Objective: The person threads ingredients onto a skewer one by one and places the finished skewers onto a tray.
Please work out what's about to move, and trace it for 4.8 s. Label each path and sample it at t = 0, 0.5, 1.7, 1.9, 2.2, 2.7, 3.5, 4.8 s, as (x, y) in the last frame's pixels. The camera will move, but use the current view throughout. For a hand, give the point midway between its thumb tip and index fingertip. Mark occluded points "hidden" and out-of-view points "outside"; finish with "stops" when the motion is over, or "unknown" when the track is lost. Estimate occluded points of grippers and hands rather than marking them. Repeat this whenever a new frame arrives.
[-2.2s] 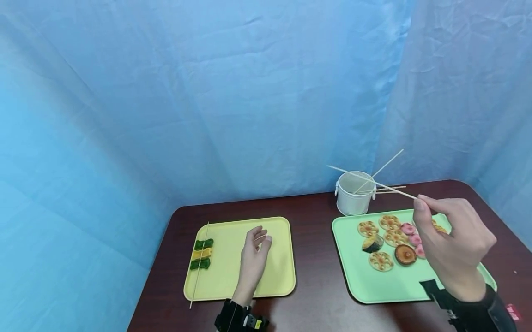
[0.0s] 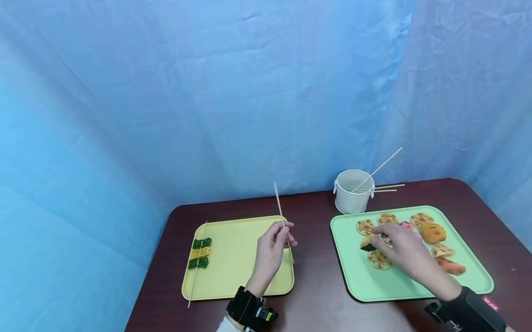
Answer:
thin wooden skewer: (283, 222) (286, 228) (291, 240) (293, 240) (294, 242) (295, 245) (302, 255) (312, 257)
lotus root slice: (379, 260) (379, 260) (378, 261) (378, 263) (376, 260) (371, 233) (360, 222) (356, 223)
left hand: (292, 226) (289, 229) (293, 239) (294, 242) (295, 243) (297, 244) (302, 254) (307, 262)
right hand: (370, 236) (374, 255) (377, 262) (376, 266) (371, 260) (369, 233) (362, 215) (360, 214)

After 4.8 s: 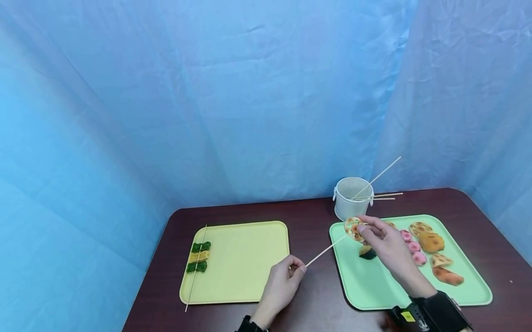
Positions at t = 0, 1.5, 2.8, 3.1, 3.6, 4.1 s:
thin wooden skewer: (310, 263) (318, 257) stops
lotus root slice: (355, 230) (335, 238) (322, 252) (319, 253) stops
left hand: (306, 267) (314, 263) (316, 262) (314, 263) stops
right hand: (359, 220) (339, 236) (357, 234) (364, 235) (366, 243) (366, 246)

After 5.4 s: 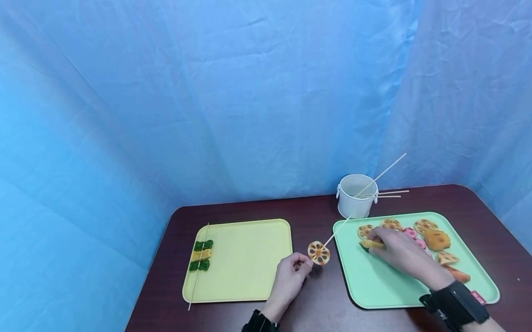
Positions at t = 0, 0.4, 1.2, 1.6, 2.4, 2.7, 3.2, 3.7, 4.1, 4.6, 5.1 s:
pumpkin wedge with dark green rind: (371, 245) (367, 238) (363, 226) (364, 225) (359, 223) (354, 226) (344, 229) (340, 233) (337, 237) (334, 239) (328, 237)
right hand: (369, 244) (366, 236) (365, 221) (366, 220) (361, 220) (358, 222) (348, 230) (344, 233) (341, 235) (339, 236) (364, 222)

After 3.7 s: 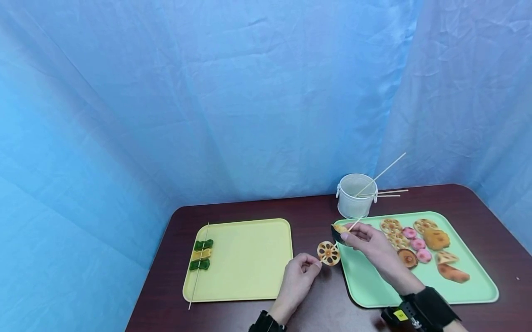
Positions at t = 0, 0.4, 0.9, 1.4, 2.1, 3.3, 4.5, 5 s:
thin wooden skewer: (326, 256) (326, 256) (324, 257) (316, 253) (314, 252) (314, 253) (317, 257) (318, 261)
lotus root slice: (328, 253) (328, 253) (327, 255) (318, 250) (315, 250) (316, 251) (319, 254) (322, 258)
pumpkin wedge with dark green rind: (340, 232) (336, 237) (334, 238) (328, 237) (326, 236) (327, 237) (330, 240) (332, 244)
lotus root slice: (365, 232) (365, 232) (365, 232) (365, 232) (365, 232) (363, 235) (362, 224) (363, 217)
left hand: (321, 264) (321, 264) (321, 264) (313, 261) (311, 260) (311, 260) (314, 264) (315, 267)
right hand: (343, 232) (340, 234) (339, 236) (364, 221) (366, 226) (364, 232) (366, 218) (367, 213)

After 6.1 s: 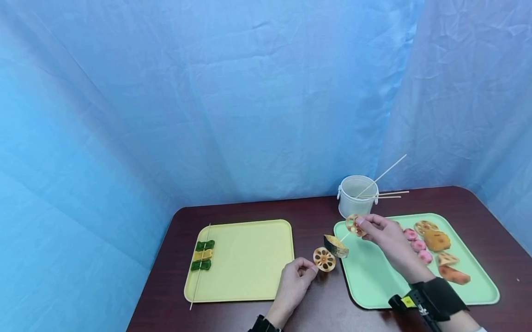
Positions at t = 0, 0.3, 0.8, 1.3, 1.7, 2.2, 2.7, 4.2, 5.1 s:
thin wooden skewer: (321, 262) (322, 261) (322, 260) (321, 260) (321, 260) (316, 260) (313, 261) (233, 256) (223, 262)
lotus root slice: (324, 259) (325, 258) (325, 257) (323, 257) (323, 257) (319, 257) (315, 258) (234, 252) (223, 261)
pumpkin wedge with dark green rind: (336, 245) (337, 244) (337, 243) (334, 243) (335, 244) (331, 244) (328, 246) (238, 237) (225, 247)
lotus root slice: (357, 225) (351, 230) (348, 232) (346, 233) (347, 233) (343, 233) (339, 235) (242, 223) (227, 233)
left hand: (318, 268) (320, 267) (319, 267) (317, 265) (317, 268) (314, 265) (308, 267) (233, 265) (223, 271)
right hand: (358, 220) (353, 225) (350, 231) (348, 232) (348, 232) (345, 233) (341, 233) (349, 228) (350, 230)

